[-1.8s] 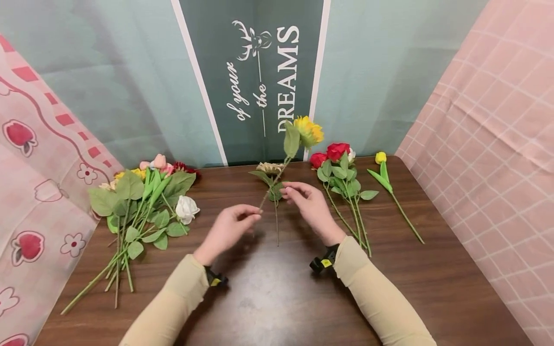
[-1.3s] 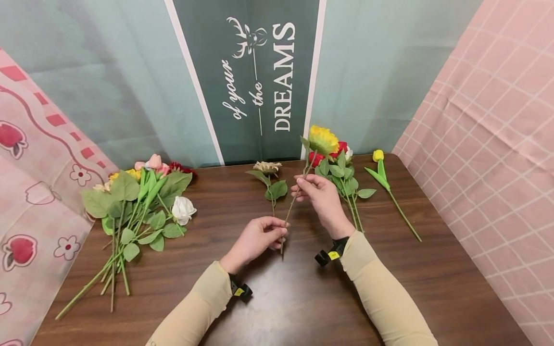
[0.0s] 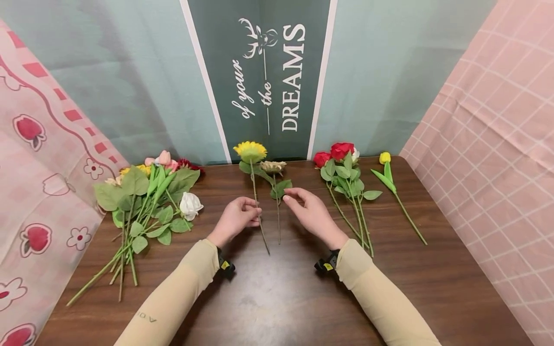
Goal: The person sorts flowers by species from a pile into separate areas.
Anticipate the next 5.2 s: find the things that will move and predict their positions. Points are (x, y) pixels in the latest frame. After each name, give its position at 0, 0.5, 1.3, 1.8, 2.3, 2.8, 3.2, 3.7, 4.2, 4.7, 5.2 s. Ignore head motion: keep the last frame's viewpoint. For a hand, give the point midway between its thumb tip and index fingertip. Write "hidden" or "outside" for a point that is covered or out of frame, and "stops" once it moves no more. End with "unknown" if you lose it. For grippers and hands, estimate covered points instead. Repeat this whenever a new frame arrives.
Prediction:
pale pink tulip: (155, 186) (155, 186) (155, 186) (155, 186) (155, 186) (155, 188) (153, 169) (218, 174) (281, 178) (278, 179) (274, 179)
left hand: (264, 209) (263, 212) (232, 204) (147, 202) (146, 208) (156, 206) (156, 178) (226, 185) (291, 192) (286, 189) (284, 187)
right hand: (289, 195) (290, 202) (278, 214) (237, 236) (212, 245) (215, 248) (219, 243) (258, 220) (290, 217) (286, 222) (288, 216)

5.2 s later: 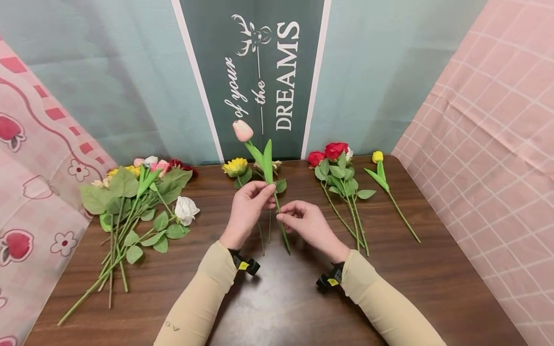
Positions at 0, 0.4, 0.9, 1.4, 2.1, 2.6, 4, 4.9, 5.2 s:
pale pink tulip: (269, 180) (305, 170) (408, 178) (405, 191) stops
yellow sunflower: (123, 200) (123, 200) (123, 200) (123, 200) (123, 200) (122, 198) (132, 181) (256, 177) (261, 176)
left hand: (279, 187) (302, 199) (350, 256) (338, 257) (218, 202) (122, 212) (134, 190) (261, 189) (269, 189)
right hand: (283, 217) (319, 203) (417, 200) (418, 209) (333, 193) (237, 237) (235, 240) (270, 225) (271, 230)

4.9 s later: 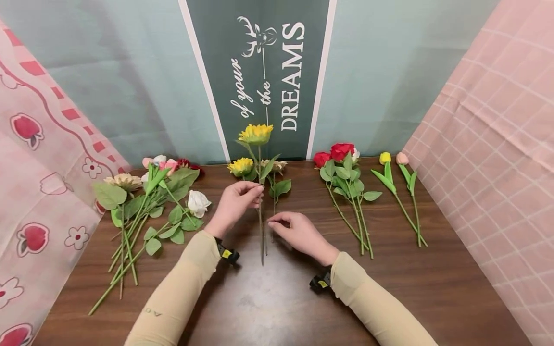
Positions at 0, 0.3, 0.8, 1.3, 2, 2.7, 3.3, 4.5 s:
yellow sunflower: (260, 177) (265, 175) (260, 176) (257, 177) (258, 190) (249, 191) stops
beige sunflower: (122, 207) (122, 207) (122, 207) (122, 207) (122, 207) (122, 207) (115, 213) (132, 191)
left hand: (265, 189) (273, 189) (274, 195) (272, 194) (268, 203) (184, 199) (117, 221) (138, 199)
right hand: (273, 225) (275, 230) (273, 233) (274, 230) (281, 218) (266, 227) (203, 258) (241, 238)

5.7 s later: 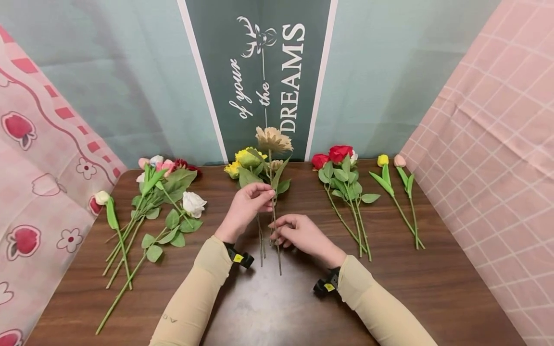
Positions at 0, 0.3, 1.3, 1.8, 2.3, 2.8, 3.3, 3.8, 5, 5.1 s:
white tulip: (116, 227) (116, 227) (116, 227) (116, 227) (116, 227) (116, 227) (116, 227) (115, 228) (211, 187) (232, 186)
left hand: (278, 192) (278, 193) (280, 198) (272, 192) (271, 197) (214, 196) (113, 219) (117, 234) (216, 194) (237, 193)
right hand: (278, 231) (276, 231) (277, 229) (281, 222) (282, 222) (272, 224) (222, 248) (194, 261) (270, 222) (273, 221)

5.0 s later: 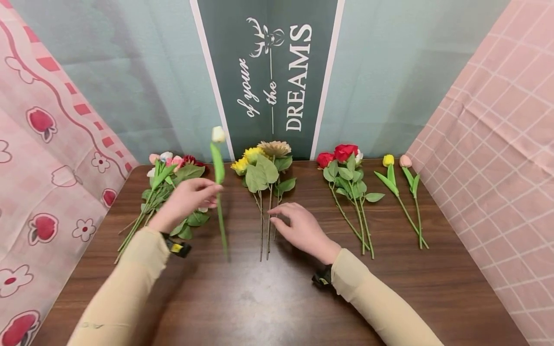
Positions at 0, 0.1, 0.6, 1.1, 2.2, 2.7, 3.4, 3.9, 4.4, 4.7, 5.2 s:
white tulip: (219, 182) (239, 182) (277, 182) (277, 182) (281, 175) (367, 169) (410, 190) (405, 191) stops
white rose: (179, 228) (179, 228) (179, 228) (179, 228) (179, 228) (179, 228) (179, 228) (179, 228) (179, 228) (179, 228) (167, 224)
left hand: (223, 190) (243, 189) (283, 190) (286, 191) (290, 190) (337, 238) (365, 267) (337, 241) (242, 198) (186, 208) (159, 242)
right hand: (275, 217) (277, 217) (286, 220) (281, 228) (291, 215) (382, 206) (422, 218) (404, 201) (324, 204) (276, 223) (228, 253)

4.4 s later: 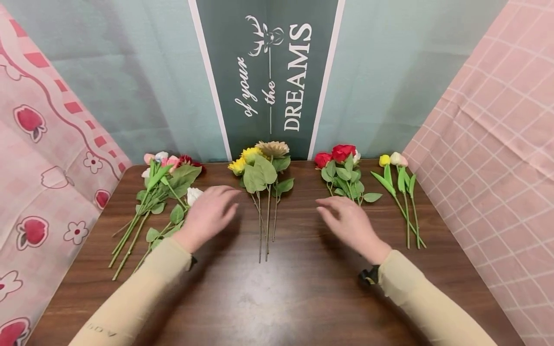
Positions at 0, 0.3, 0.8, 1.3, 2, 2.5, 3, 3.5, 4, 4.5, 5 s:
white rose: (169, 226) (169, 226) (167, 229) (177, 218) (223, 205) (275, 189) (281, 190) (283, 190) (290, 190) (329, 199) (336, 203)
left hand: (241, 199) (183, 210) (156, 245) (170, 228) (225, 209) (278, 190) (283, 190) (286, 195) (294, 196) (325, 222) (330, 244)
right hand: (324, 205) (276, 225) (227, 256) (233, 255) (259, 240) (277, 231) (281, 234) (283, 233) (292, 225) (338, 219) (349, 222)

